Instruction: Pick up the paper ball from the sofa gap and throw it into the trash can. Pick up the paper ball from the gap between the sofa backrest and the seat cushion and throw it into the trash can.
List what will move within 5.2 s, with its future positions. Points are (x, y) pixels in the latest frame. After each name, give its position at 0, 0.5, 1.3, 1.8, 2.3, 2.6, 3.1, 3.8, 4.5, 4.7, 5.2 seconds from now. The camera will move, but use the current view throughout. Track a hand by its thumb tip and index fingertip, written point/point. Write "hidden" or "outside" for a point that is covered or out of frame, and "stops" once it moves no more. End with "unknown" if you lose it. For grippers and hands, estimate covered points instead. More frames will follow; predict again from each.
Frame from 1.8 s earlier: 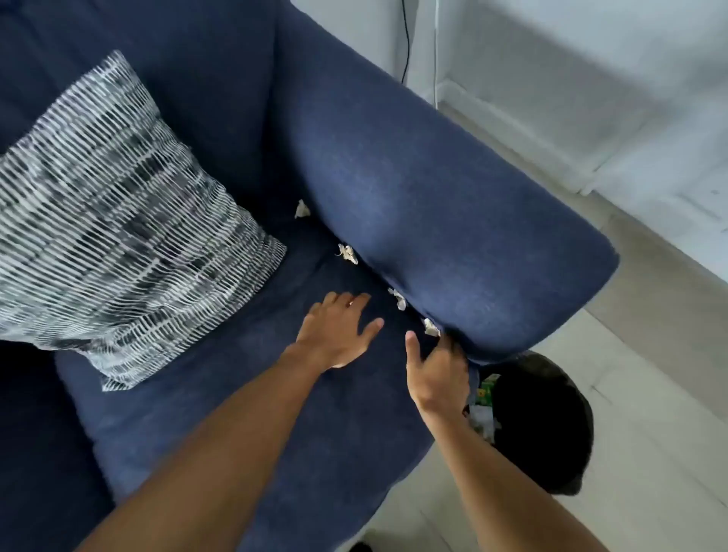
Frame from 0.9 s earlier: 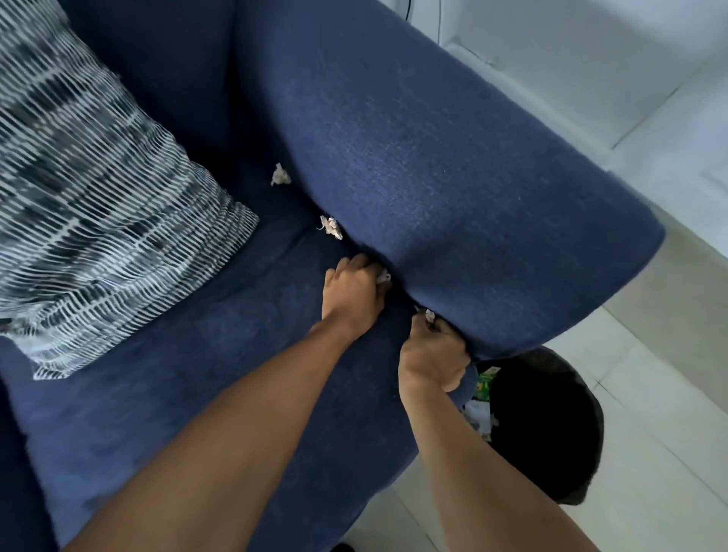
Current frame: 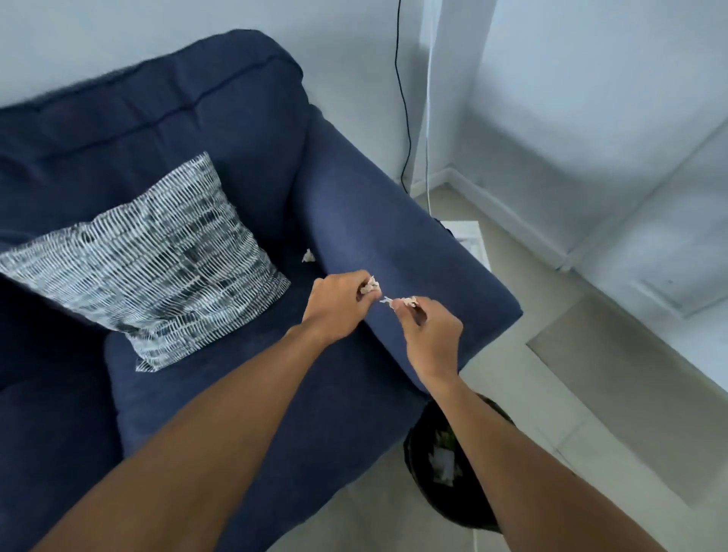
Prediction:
crumpled paper ball: (404, 302) (483, 298) (534, 404) (493, 439) (469, 468) (469, 468) (469, 468) (469, 468) hidden hidden hidden
crumpled paper ball: (370, 286) (442, 290) (478, 390) (444, 430) (448, 416) (456, 438) (445, 450) (445, 450) hidden hidden hidden
left hand: (376, 289)/(366, 300) (454, 297)/(444, 305) (499, 404)/(486, 411) (462, 444)/(451, 448) (470, 428)/(456, 428) (483, 442)/(466, 414) (489, 426)/(469, 404) (433, 307)/(407, 274) (205, 260)/(198, 225) (198, 259)/(193, 229) (249, 269)/(244, 248)
right hand: (397, 302)/(398, 310) (491, 304)/(495, 309) (550, 417)/(554, 416) (504, 451)/(516, 459) (502, 441)/(514, 424) (506, 436)/(517, 421) (517, 412)/(526, 396) (492, 286)/(510, 252) (274, 235)/(308, 198) (267, 239)/(297, 206) (298, 273)/(319, 270)

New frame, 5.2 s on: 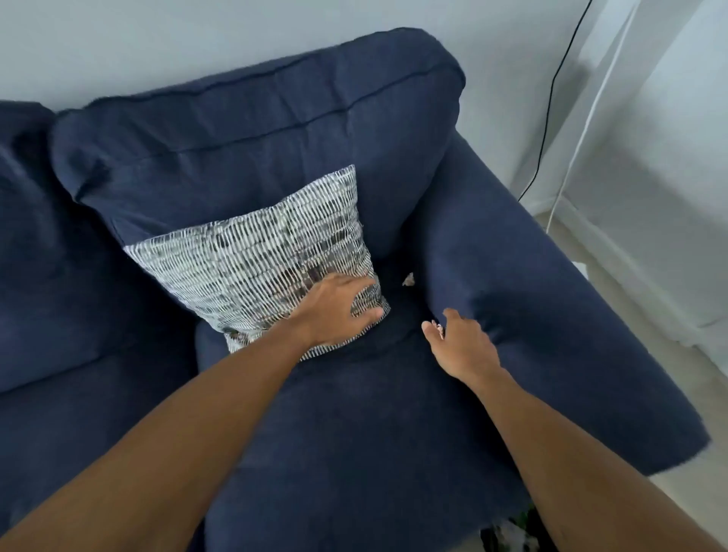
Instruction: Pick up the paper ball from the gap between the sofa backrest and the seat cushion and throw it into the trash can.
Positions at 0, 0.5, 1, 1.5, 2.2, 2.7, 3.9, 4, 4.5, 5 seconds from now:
crumpled paper ball: (438, 329) (438, 330) (434, 327) (436, 328) (448, 296) (472, 310) (712, 521) (706, 535) outside hidden
crumpled paper ball: (408, 280) (408, 280) (408, 280) (413, 283) (397, 257) (389, 297) (617, 509) (623, 521) outside (587, 551)
left hand: (382, 310)/(372, 280) (413, 301)/(408, 278) (418, 296)/(412, 285) (402, 291)/(412, 289) (400, 257)/(399, 259) (396, 298)/(392, 305) (617, 509)/(619, 519) (622, 522)/(625, 531) outside outside
right hand: (428, 321)/(445, 318) (434, 322)/(444, 331) (432, 313)/(431, 320) (436, 317)/(433, 319) (447, 289)/(439, 300) (473, 313)/(487, 349) outside outside outside outside

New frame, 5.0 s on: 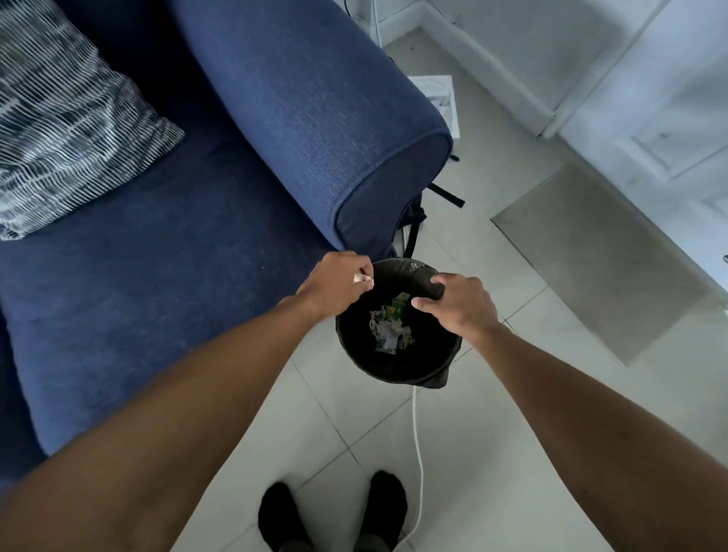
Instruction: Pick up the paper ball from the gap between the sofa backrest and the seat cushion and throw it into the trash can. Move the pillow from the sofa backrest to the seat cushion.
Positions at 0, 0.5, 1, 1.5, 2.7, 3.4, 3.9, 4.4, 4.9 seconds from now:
black and white patterned pillow: (63, 131) (63, 131) (63, 131) (63, 131) (63, 131) (63, 131) (27, 100) (11, 102) outside
left hand: (371, 286)/(370, 284) (387, 287)/(381, 246) (335, 235)/(323, 190) outside outside outside outside outside outside
right hand: (412, 299)/(434, 277) (415, 291)/(441, 266) (379, 211)/(415, 198) (91, 60)/(196, 15) outside outside/(52, 17) (30, 87)/(87, 37) outside/(45, 39) outside/(19, 58)

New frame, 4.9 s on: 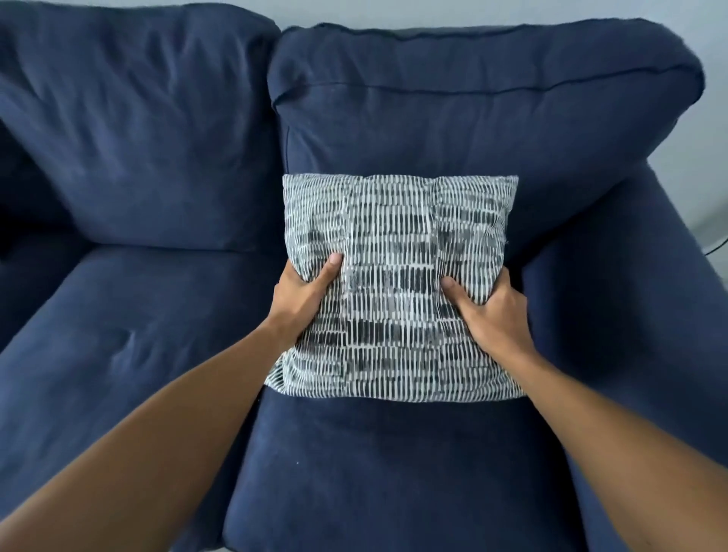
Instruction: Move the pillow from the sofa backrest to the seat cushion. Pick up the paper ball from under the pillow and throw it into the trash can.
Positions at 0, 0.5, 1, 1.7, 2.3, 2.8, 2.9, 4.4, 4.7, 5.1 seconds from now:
black and white patterned pillow: (396, 287) (387, 374) (387, 412) (389, 412) (383, 398) stops
left hand: (338, 254)/(318, 250) (332, 343)/(311, 335) (331, 385)/(308, 372) (337, 364)/(294, 336) (348, 302)/(310, 275) (372, 240)/(333, 224) (376, 234)/(337, 214) (393, 253)/(376, 259) (381, 261)/(367, 262) (373, 255)/(357, 265)
right hand: (443, 280)/(477, 270) (434, 372)/(474, 359) (435, 415)/(464, 409) (445, 389)/(488, 366) (444, 317)/(488, 292) (453, 249)/(499, 227) (455, 243)/(501, 220) (433, 259)/(456, 264) (428, 264)/(446, 271) (437, 266)/(447, 272)

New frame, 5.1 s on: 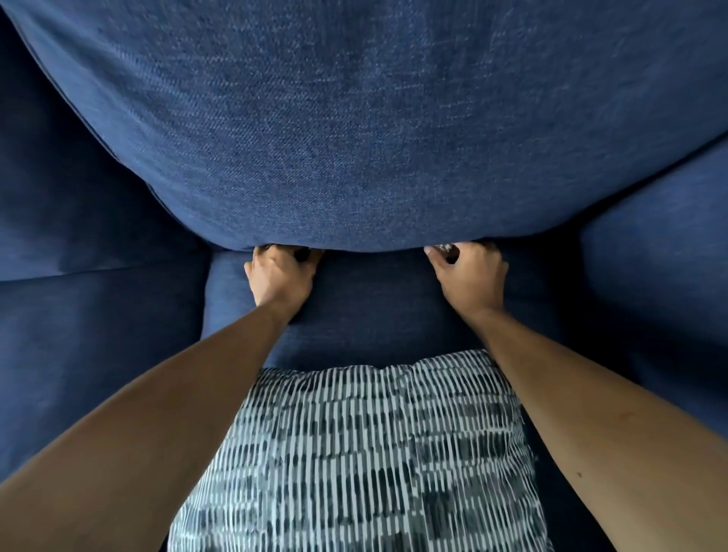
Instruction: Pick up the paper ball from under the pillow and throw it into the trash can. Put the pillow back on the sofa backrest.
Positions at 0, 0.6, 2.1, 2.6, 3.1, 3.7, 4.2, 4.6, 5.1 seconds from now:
crumpled paper ball: (316, 256) (316, 262) outside outside outside outside outside outside hidden
crumpled paper ball: (445, 248) (459, 257) outside outside outside outside outside hidden hidden
left hand: (321, 243)/(299, 259) (314, 265)/(307, 269) outside outside outside outside outside outside outside
right hand: (427, 249)/(443, 255) (449, 264)/(459, 276) outside outside outside outside outside outside outside

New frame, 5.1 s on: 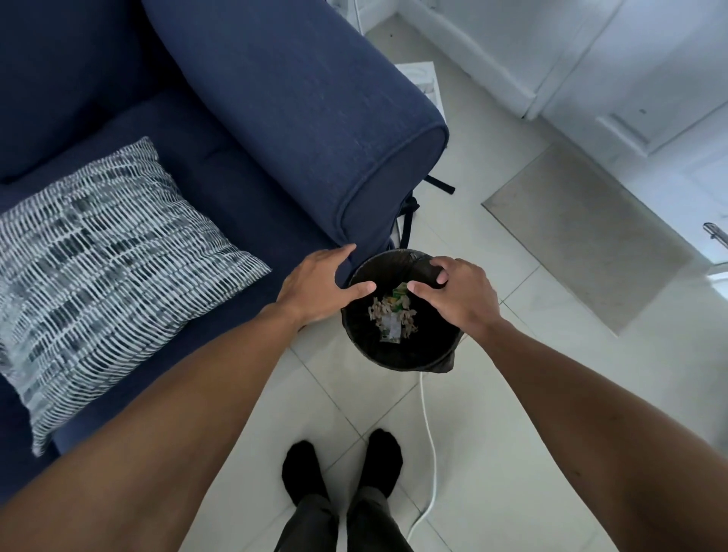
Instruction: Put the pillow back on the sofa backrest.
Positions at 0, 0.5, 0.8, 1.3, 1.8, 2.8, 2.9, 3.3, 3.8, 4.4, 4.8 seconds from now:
black and white patterned pillow: (114, 279) (114, 279) (114, 279) (114, 279) (114, 279) (116, 278) (106, 274) outside outside outside outside
left hand: (374, 284)/(351, 241) (311, 236)/(289, 191) (172, 199)/(150, 157) outside outside outside outside outside outside outside outside
right hand: (411, 279)/(433, 258) (364, 251)/(390, 229) (235, 206)/(276, 177) (33, 219)/(83, 166) (44, 236)/(77, 184) (85, 231)/(150, 179) (74, 225)/(130, 172) outside/(4, 53) outside (15, 92)/(50, 23) (21, 95)/(55, 27)

